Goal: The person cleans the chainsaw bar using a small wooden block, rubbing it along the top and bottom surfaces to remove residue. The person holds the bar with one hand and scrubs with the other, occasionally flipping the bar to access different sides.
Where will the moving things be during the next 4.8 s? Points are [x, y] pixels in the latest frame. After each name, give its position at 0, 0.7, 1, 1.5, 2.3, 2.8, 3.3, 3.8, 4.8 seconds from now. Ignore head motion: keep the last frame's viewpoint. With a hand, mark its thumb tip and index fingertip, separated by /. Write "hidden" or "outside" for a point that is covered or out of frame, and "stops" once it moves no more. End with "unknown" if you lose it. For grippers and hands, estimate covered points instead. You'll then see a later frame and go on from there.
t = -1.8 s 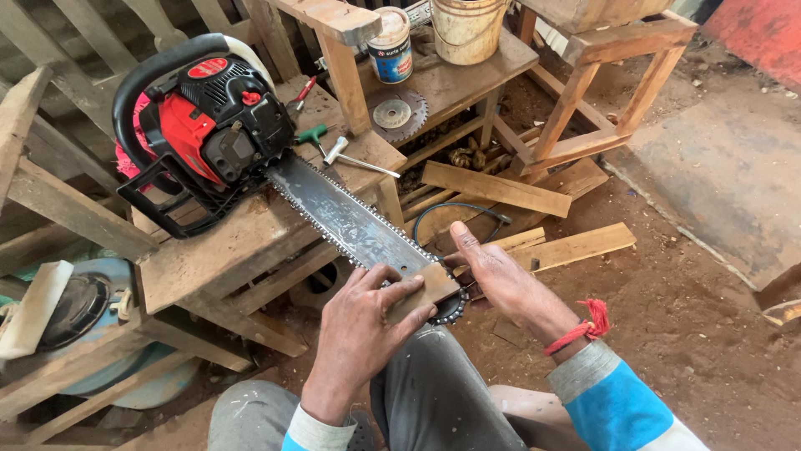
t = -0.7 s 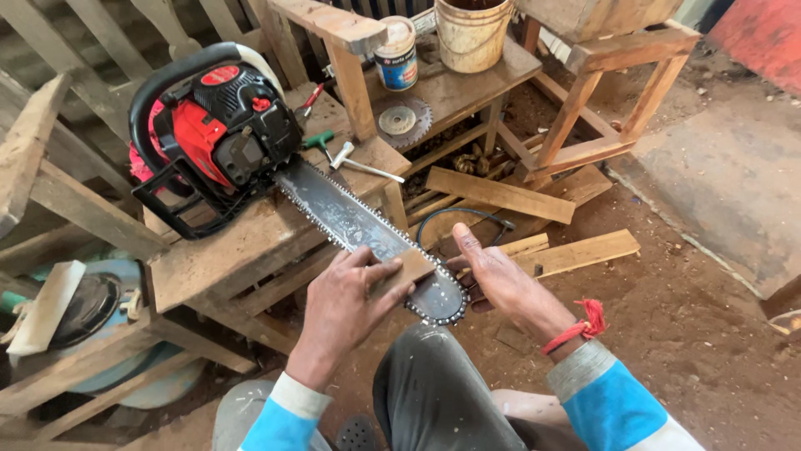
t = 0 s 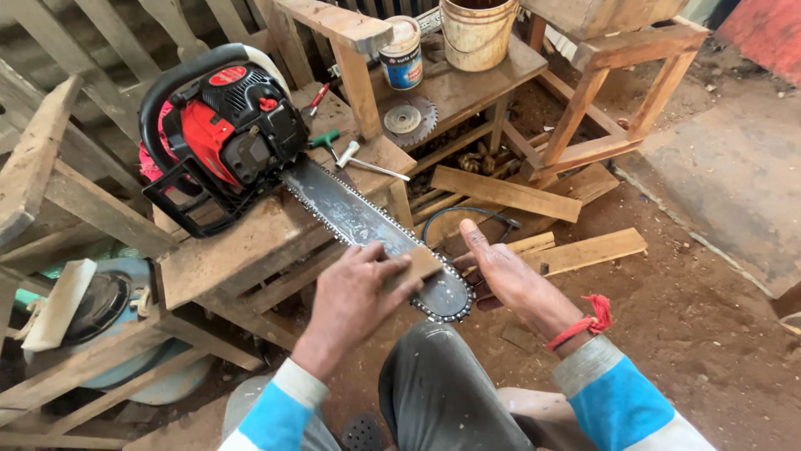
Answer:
small brown rectangular block: [400, 277] [435, 311] [419, 294] [432, 305] [430, 302] [417, 293] [402, 274] [406, 277] [447, 317]
left hand: [427, 298]/[409, 270] [440, 323]/[431, 292] [429, 311]/[416, 288] [434, 315]/[424, 289] [437, 318]/[425, 291] [431, 305]/[421, 283] [429, 291]/[413, 264] [427, 293]/[414, 272] [453, 335]/[445, 302]
right hand: [473, 227]/[451, 272] [471, 226]/[454, 277] [468, 223]/[448, 278] [474, 222]/[455, 273] [476, 220]/[456, 275] [480, 221]/[457, 277] [482, 218]/[458, 272] [483, 217]/[459, 272] [480, 210]/[462, 272]

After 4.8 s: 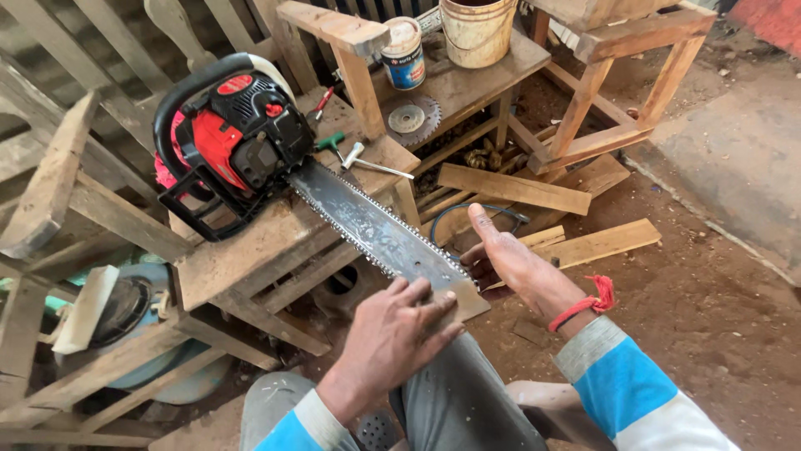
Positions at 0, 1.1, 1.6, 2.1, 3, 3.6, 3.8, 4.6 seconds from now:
small brown rectangular block: [446, 311] [390, 259] [390, 258] [404, 271] [403, 270] [436, 301] [403, 271] [418, 291]
left hand: [452, 327]/[444, 296] [415, 263]/[397, 243] [418, 265]/[403, 248] [426, 278]/[413, 266] [429, 277]/[412, 270] [446, 315]/[437, 285] [425, 287]/[410, 268] [439, 300]/[427, 280]

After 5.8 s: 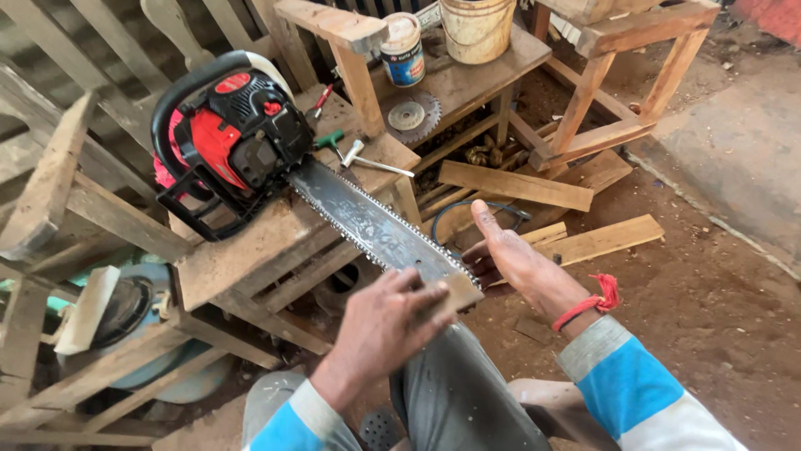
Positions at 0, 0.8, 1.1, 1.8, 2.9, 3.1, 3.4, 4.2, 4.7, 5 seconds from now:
small brown rectangular block: [441, 301] [441, 292] [443, 303] [430, 285] [421, 274] [445, 298] [439, 294] [435, 295] [442, 300] [440, 301]

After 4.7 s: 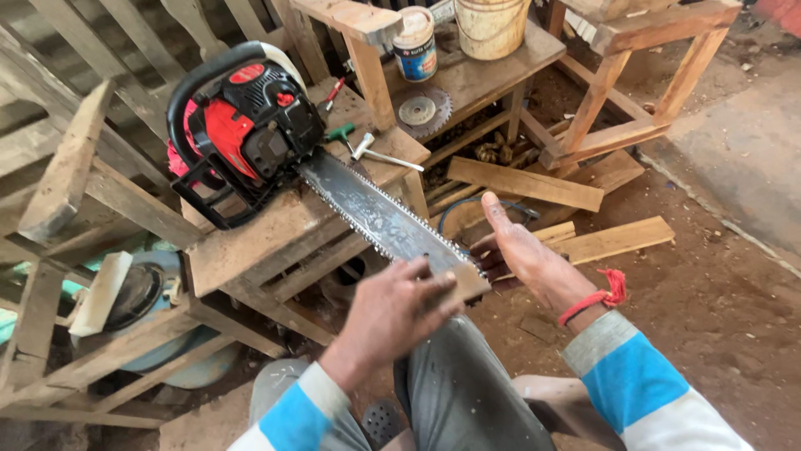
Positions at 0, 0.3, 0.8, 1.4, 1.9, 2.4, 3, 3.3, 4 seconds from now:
small brown rectangular block: [447, 292] [445, 293] [447, 291] [409, 252] [429, 269] [452, 299] [415, 251] [423, 250] [441, 241]
left hand: [451, 297]/[442, 277] [456, 298]/[446, 280] [453, 304]/[445, 278] [432, 264]/[421, 242] [442, 285]/[435, 263] [456, 314]/[448, 287] [393, 222]/[429, 229] [399, 221]/[435, 225] [415, 234]/[436, 220]
right hand: [492, 193]/[468, 256] [490, 193]/[469, 257] [491, 191]/[469, 256] [492, 192]/[469, 252] [492, 191]/[466, 255] [490, 191]/[469, 253] [491, 194]/[469, 242] [495, 188]/[467, 231] [438, 241]/[441, 211]

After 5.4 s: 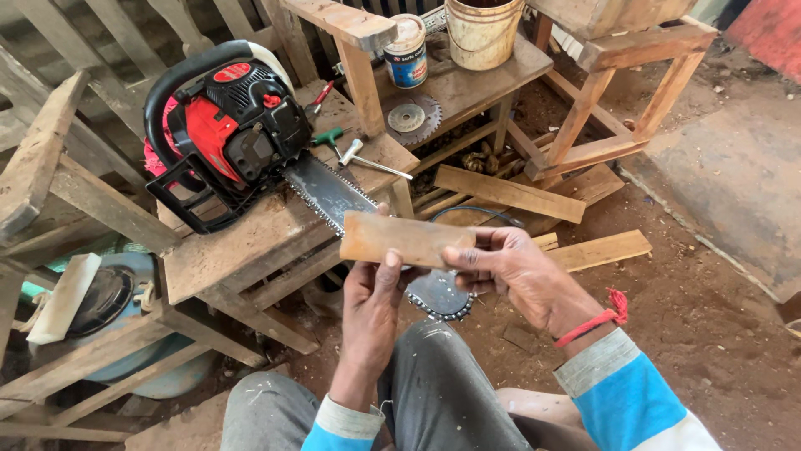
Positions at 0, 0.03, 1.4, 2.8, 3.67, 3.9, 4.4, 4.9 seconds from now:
small brown rectangular block: [408, 241] [405, 242] [412, 285] [425, 307] [413, 292] [426, 304] [427, 304] [418, 295]
left hand: [387, 255]/[385, 218] [384, 256]/[383, 217] [438, 287]/[426, 252] [449, 298]/[438, 261] [439, 292]/[427, 258] [453, 300]/[446, 264] [454, 310]/[440, 269] [449, 304]/[437, 264]
right hand: [451, 253]/[444, 250] [450, 255]/[443, 252] [466, 264]/[456, 271] [465, 244]/[460, 265] [471, 234]/[466, 268] [469, 231]/[461, 269] stops

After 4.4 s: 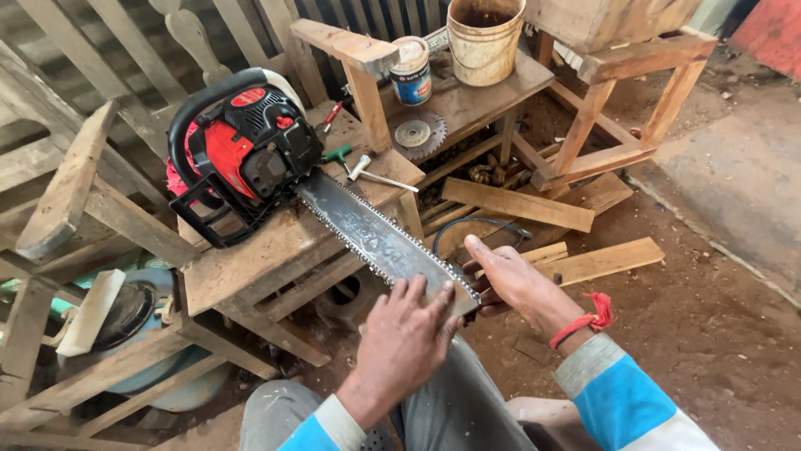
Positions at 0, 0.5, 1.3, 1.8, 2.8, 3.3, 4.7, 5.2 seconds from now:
small brown rectangular block: [428, 311] [420, 302] [429, 314] [416, 296] [405, 280] [406, 288] [403, 287] [390, 278]
left hand: [454, 315]/[441, 277] [449, 309]/[437, 272] [456, 323]/[444, 286] [447, 302]/[435, 268] [441, 285]/[426, 252] [441, 290]/[426, 257] [434, 297]/[429, 277] [432, 282]/[425, 259]

